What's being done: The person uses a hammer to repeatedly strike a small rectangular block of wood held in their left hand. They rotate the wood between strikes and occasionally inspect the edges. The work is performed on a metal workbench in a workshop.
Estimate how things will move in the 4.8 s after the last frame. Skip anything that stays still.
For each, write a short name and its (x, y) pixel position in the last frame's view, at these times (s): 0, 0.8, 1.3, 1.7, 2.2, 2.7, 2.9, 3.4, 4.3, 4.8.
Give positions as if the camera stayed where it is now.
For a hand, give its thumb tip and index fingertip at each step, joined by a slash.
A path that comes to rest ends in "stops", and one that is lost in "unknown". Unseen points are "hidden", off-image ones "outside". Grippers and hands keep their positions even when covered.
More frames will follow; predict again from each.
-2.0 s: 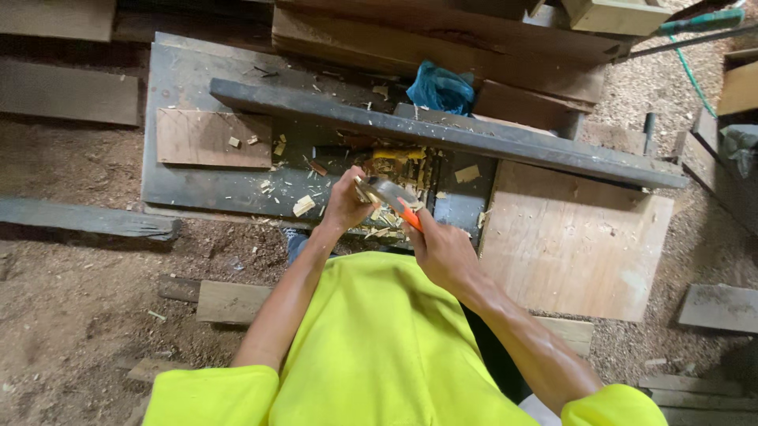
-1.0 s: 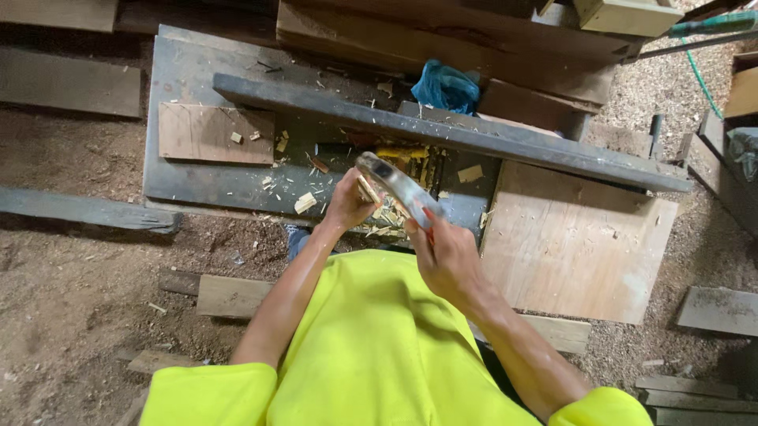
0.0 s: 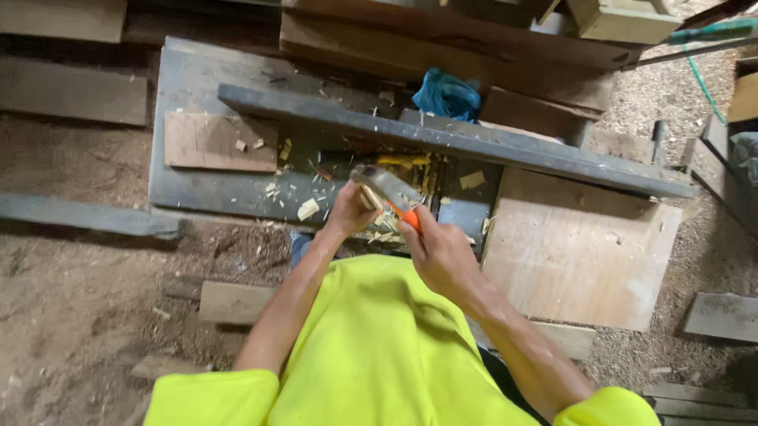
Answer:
claw hammer with orange and black handle: (409, 217) (405, 214) (413, 217) (412, 219) (408, 229) (406, 230) (416, 232) (421, 239) (418, 223) (419, 213)
right hand: (408, 225)/(417, 223) (403, 226)/(416, 230) (417, 227)/(419, 232) (411, 233)/(419, 242) (407, 243)/(417, 251) (407, 241)/(416, 246) (410, 242)/(415, 230) (415, 239)/(421, 240) (412, 233)/(419, 237) (412, 221)/(416, 219)

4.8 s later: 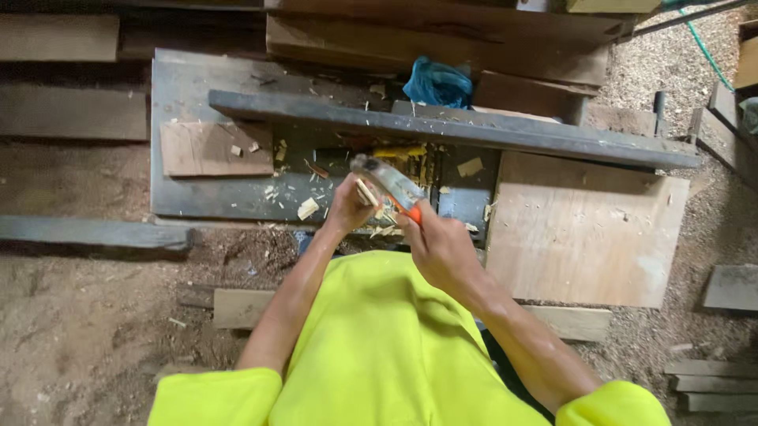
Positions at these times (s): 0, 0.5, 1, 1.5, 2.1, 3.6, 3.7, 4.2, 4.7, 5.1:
claw hammer with orange and black handle: (412, 213) (404, 207) (433, 189) (488, 218) stops
small rectangular plywood block: (366, 193) (372, 195) (374, 169) (373, 181) (379, 192) (362, 194) (363, 194) (359, 182) (347, 154) (333, 143)
left hand: (381, 196)/(371, 180) (384, 197)/(375, 184) (404, 179)/(372, 165) (387, 172)/(389, 154) (352, 142)/(391, 160) (362, 198)/(340, 189) (362, 197)/(342, 189) (349, 182)/(331, 180) (316, 158)/(310, 141) (303, 132)/(345, 131)
right hand: (405, 221)/(410, 219) (404, 218)/(415, 226) (427, 197)/(435, 208) (440, 185)/(441, 165) (399, 208)/(406, 180) (401, 182)/(418, 181) (402, 184)/(417, 181) (402, 182)/(415, 181) (381, 172)/(412, 167) (376, 165)/(404, 170)

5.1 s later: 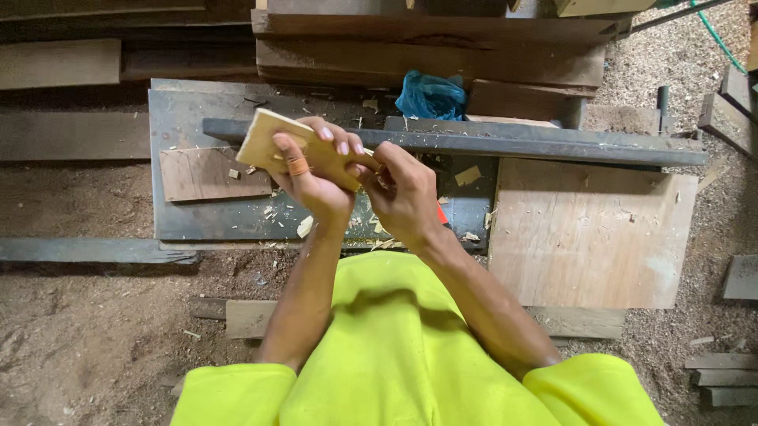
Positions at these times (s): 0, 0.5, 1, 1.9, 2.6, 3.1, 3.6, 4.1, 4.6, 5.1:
claw hammer with orange and black handle: (442, 214) (442, 214) (438, 204) (434, 195) (424, 191) (420, 223) (411, 211) (397, 210) (392, 214) (391, 215)
small rectangular plywood block: (308, 151) (319, 143) (320, 148) (353, 181) (362, 188) (363, 193) (363, 191) (359, 192) stops
left hand: (274, 144)/(320, 139) (300, 135)/(321, 122) (290, 126)/(325, 125) (362, 184)/(354, 173) (367, 192)/(372, 175) (365, 198)/(371, 180) stops
right hand: (355, 170)/(383, 173) (369, 181)/(395, 185) (382, 193)/(391, 158) (430, 206)/(446, 202) (428, 207)/(436, 205) (422, 233)/(426, 233) (421, 227)/(425, 225) (413, 227)/(421, 233) (409, 233)/(416, 242) (409, 233)/(416, 241)

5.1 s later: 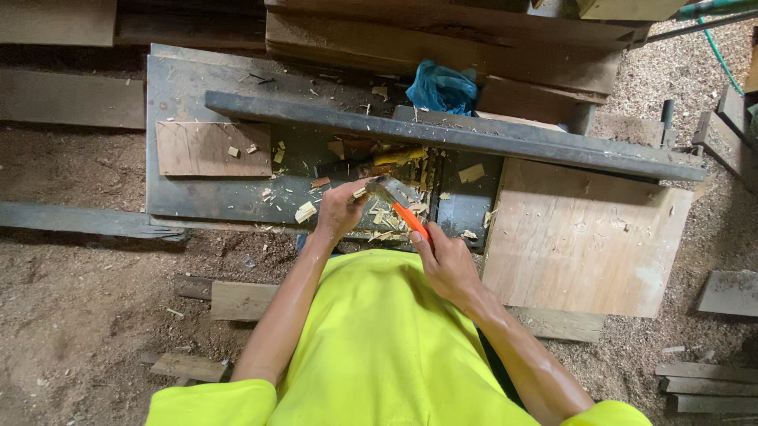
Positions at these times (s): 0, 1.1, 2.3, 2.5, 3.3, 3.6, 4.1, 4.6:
claw hammer with orange and black handle: (410, 219) (407, 220) (407, 212) (416, 226) (410, 225) (415, 207) (431, 206) (415, 208)
small rectangular plywood block: (362, 191) (362, 190) (359, 191) (361, 194) (378, 190) (363, 185) (364, 180) (363, 187)
right hand: (416, 236)/(422, 244) (414, 235)/(420, 248) (416, 231)/(427, 234) (416, 236)/(425, 237) (413, 239)/(420, 231) (415, 226)/(420, 230) (425, 227)/(429, 219) (403, 212)/(411, 203)

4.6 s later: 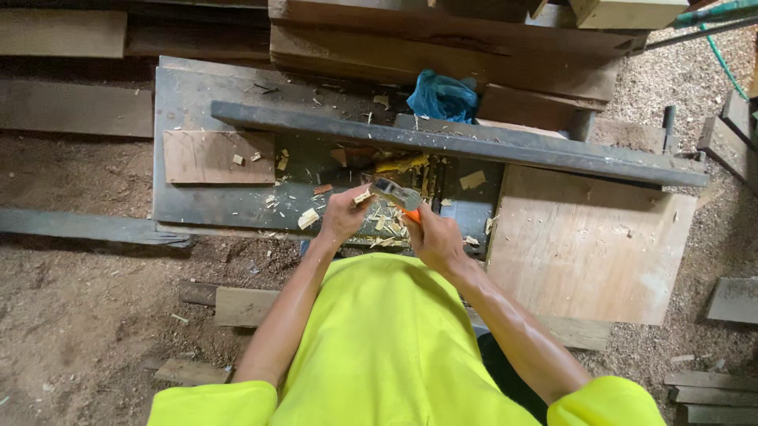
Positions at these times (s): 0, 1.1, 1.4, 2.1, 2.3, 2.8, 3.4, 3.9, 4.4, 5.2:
claw hammer with orange and black handle: (415, 215) (423, 208) (418, 208) (420, 203) (421, 198) (419, 209) (423, 198) (427, 195) (414, 200) (422, 205)
right hand: (403, 219)/(410, 211) (418, 215)/(423, 213) (414, 217)/(425, 215) (416, 203)/(419, 223) (419, 204)/(420, 218) (419, 217)/(429, 218) (420, 200)/(424, 216) (423, 204)/(422, 213) (412, 211)/(422, 214) (421, 214)/(431, 217)

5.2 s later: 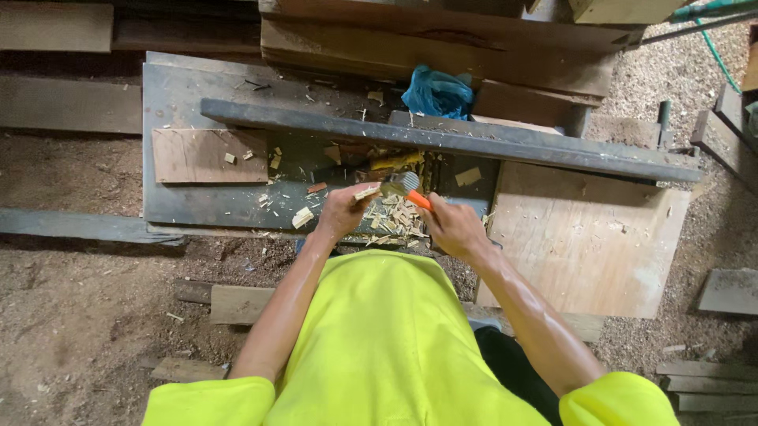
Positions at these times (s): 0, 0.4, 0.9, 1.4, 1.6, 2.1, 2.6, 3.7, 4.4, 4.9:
claw hammer with orange and black handle: (420, 201) (421, 193) (410, 201) (421, 201) (424, 197) (409, 191) (416, 181) (428, 197) (424, 200) (410, 190)
right hand: (420, 210)/(430, 213) (421, 198)/(428, 219) (413, 211)/(423, 213) (419, 210)/(428, 216) (416, 201)/(420, 200) (407, 200)/(418, 204) (413, 185)/(418, 206) (418, 202)/(419, 201) (417, 206)/(419, 206) (410, 201)/(415, 211)

